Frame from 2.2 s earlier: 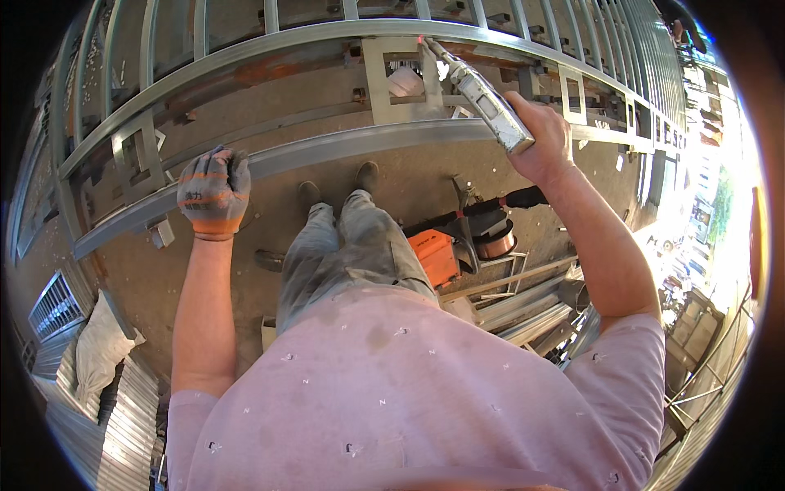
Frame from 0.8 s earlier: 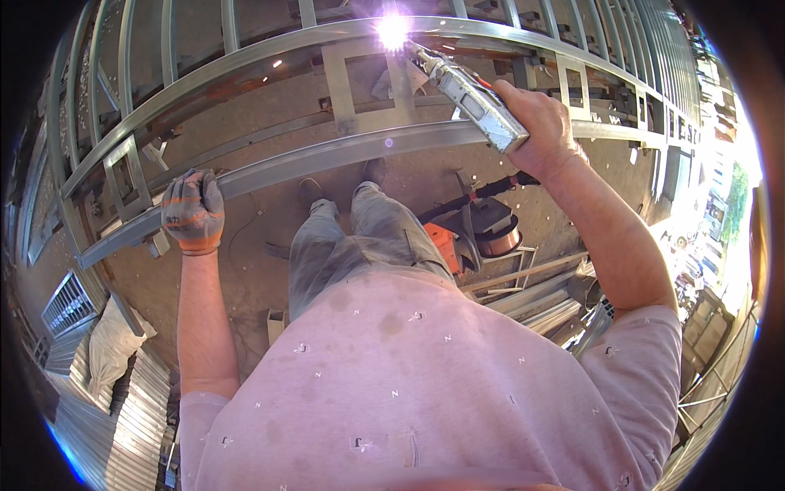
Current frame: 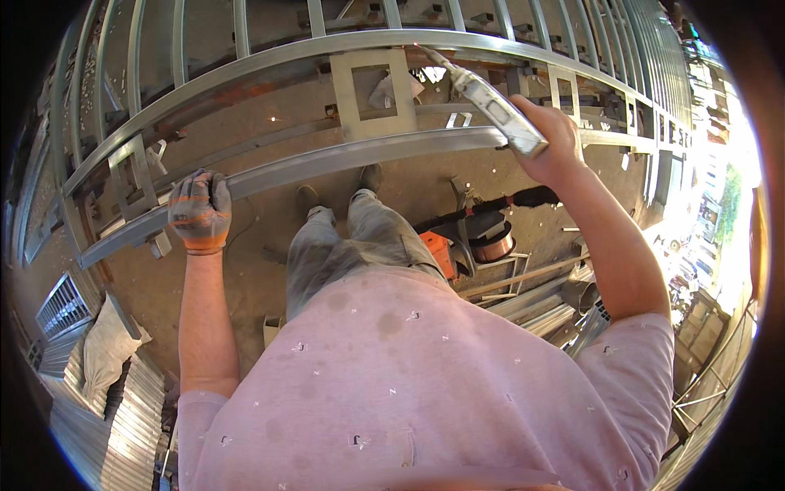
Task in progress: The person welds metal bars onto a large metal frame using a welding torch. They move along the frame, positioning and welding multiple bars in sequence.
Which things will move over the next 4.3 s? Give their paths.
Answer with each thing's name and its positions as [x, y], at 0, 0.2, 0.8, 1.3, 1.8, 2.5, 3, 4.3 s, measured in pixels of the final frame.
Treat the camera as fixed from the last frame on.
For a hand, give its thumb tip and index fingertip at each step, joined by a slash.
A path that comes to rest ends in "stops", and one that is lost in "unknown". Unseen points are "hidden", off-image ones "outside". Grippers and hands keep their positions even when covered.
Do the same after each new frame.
silver handheld welding torch: [494, 107] [540, 102] [470, 79] [466, 84] [467, 87] [475, 89] [490, 77] [417, 95]
left hand: [216, 174]/[211, 177] [220, 172]/[213, 171] [206, 171]/[193, 176] [201, 177]/[192, 181] [198, 180]/[191, 183] [199, 177]/[191, 182] [200, 175]/[193, 179] [203, 176]/[197, 177]
right hand: [511, 135]/[508, 106] [548, 146]/[545, 119] [521, 106]/[490, 92] [519, 105]/[479, 93] [520, 107]/[478, 98] [523, 109]/[486, 98] [535, 101]/[500, 88] [467, 117]/[431, 109]

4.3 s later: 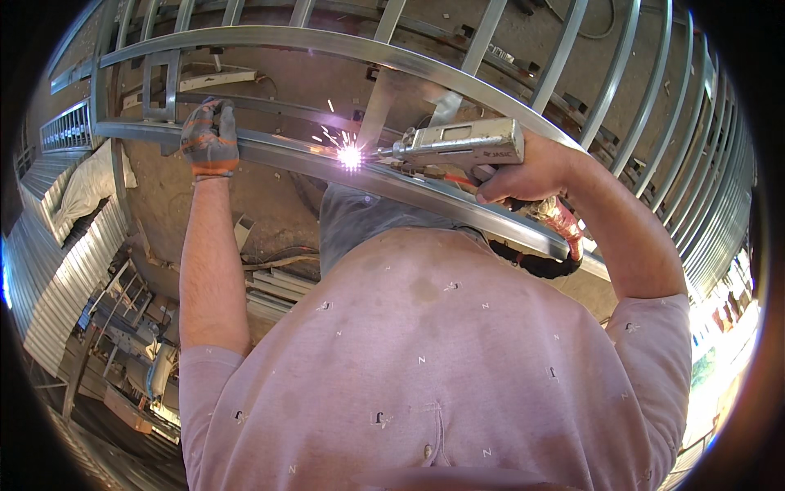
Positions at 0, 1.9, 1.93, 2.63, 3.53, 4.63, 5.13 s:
silver handheld welding torch: [454, 145] [465, 149] [469, 151] [558, 289] [609, 255] stops
left hand: [228, 105]/[223, 102] [223, 106]/[218, 105] [222, 107]/[217, 105] [219, 92]/[213, 90] [486, 204]/[498, 187] [479, 211]/[482, 179] [476, 209]/[481, 176]
right hand: [482, 198]/[458, 164] [494, 205]/[469, 168] [495, 206]/[469, 169] [554, 307]/[561, 289] [605, 273]/[614, 261] stops

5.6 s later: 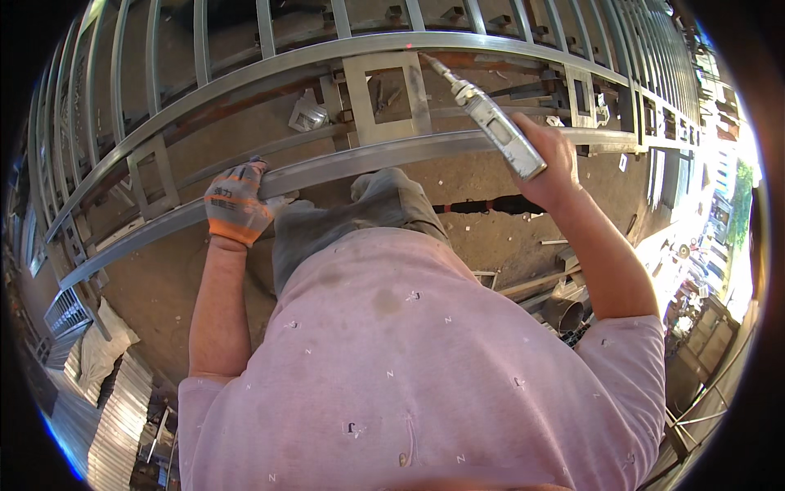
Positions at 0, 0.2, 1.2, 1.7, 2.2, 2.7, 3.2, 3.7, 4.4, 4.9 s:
silver handheld welding torch: [495, 126] [458, 130] [434, 114] [436, 114] [441, 113] [489, 116] [460, 87] [440, 97] stops
left hand: [284, 192]/[264, 166] [287, 192]/[266, 167] [297, 194]/[272, 165] [299, 195]/[271, 165] [300, 194]/[271, 166] [285, 179]/[265, 167] [259, 174]/[254, 170] [258, 178]/[255, 173] stops
right hand: [505, 149]/[503, 122] [476, 153]/[471, 122] [452, 135]/[454, 111] [454, 133]/[456, 112] [461, 132]/[461, 111] [503, 147]/[489, 119] [511, 119]/[483, 103] [491, 121]/[459, 111] stops

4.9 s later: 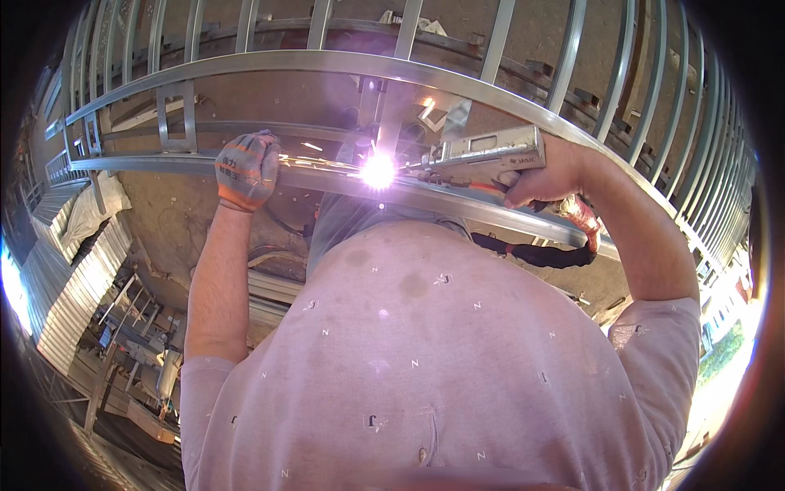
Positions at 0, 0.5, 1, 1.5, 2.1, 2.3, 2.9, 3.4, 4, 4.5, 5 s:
silver handheld welding torch: [480, 153] [483, 158] [538, 167] [528, 180] [526, 182] [527, 182] [531, 185] [545, 184] [597, 199] [524, 8] hidden
left hand: [273, 149]/[273, 141] [271, 148]/[272, 142] [270, 150]/[270, 141] [267, 152]/[267, 142] [266, 151]/[266, 144] [265, 152]/[265, 144] [264, 153]/[264, 143] [266, 152]/[265, 144] [293, 156]/[292, 147] [153, 136]/[146, 133] [151, 129]/[148, 129]
right hand: [510, 205]/[489, 170] [513, 209]/[493, 173] [562, 222]/[541, 183] [556, 231]/[539, 191] [555, 231]/[535, 193] [556, 230]/[537, 190] [559, 232]/[542, 196] [568, 229]/[555, 192] [579, 245]/[577, 220] [484, 91]/[533, 66] unknown

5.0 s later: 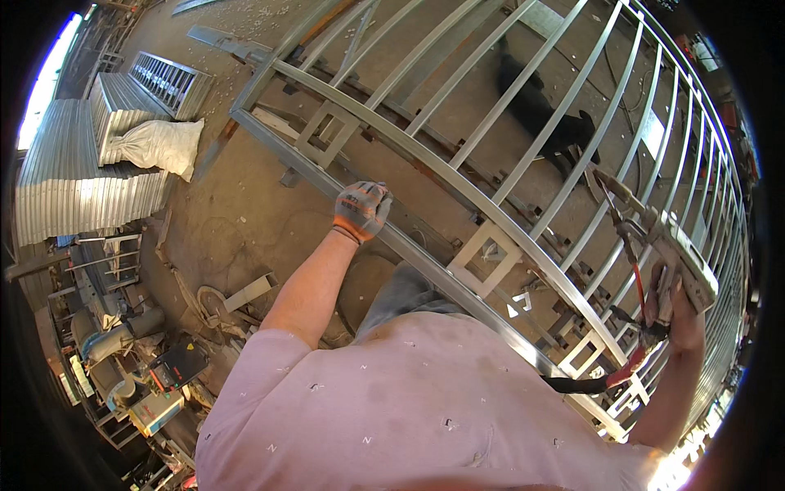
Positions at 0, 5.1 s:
silver handheld welding torch: [675, 252] [406, 78]
right hand: [676, 278]/[659, 267] [407, 92]/[408, 91]

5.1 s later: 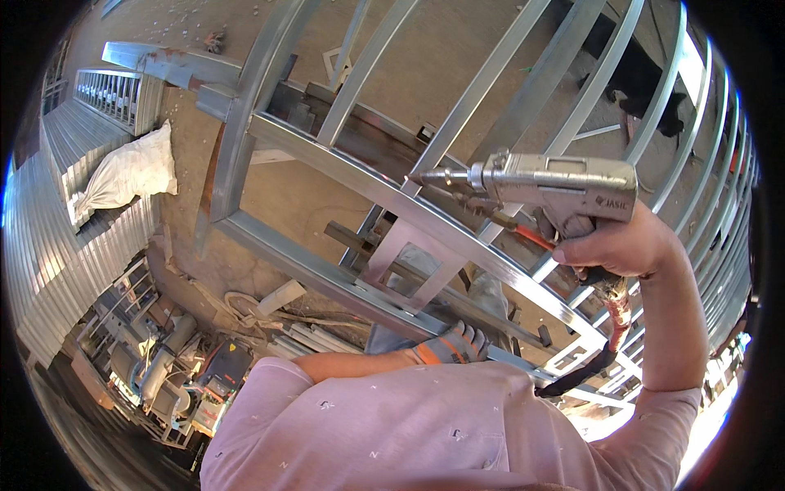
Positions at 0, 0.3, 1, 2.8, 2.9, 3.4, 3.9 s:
silver handheld welding torch: [546, 188] [541, 200] [535, 215] [547, 233] [548, 233] stops
right hand: [560, 260]/[542, 206] [554, 267]/[535, 214] [547, 276]/[529, 220] [561, 285]/[542, 236] stops

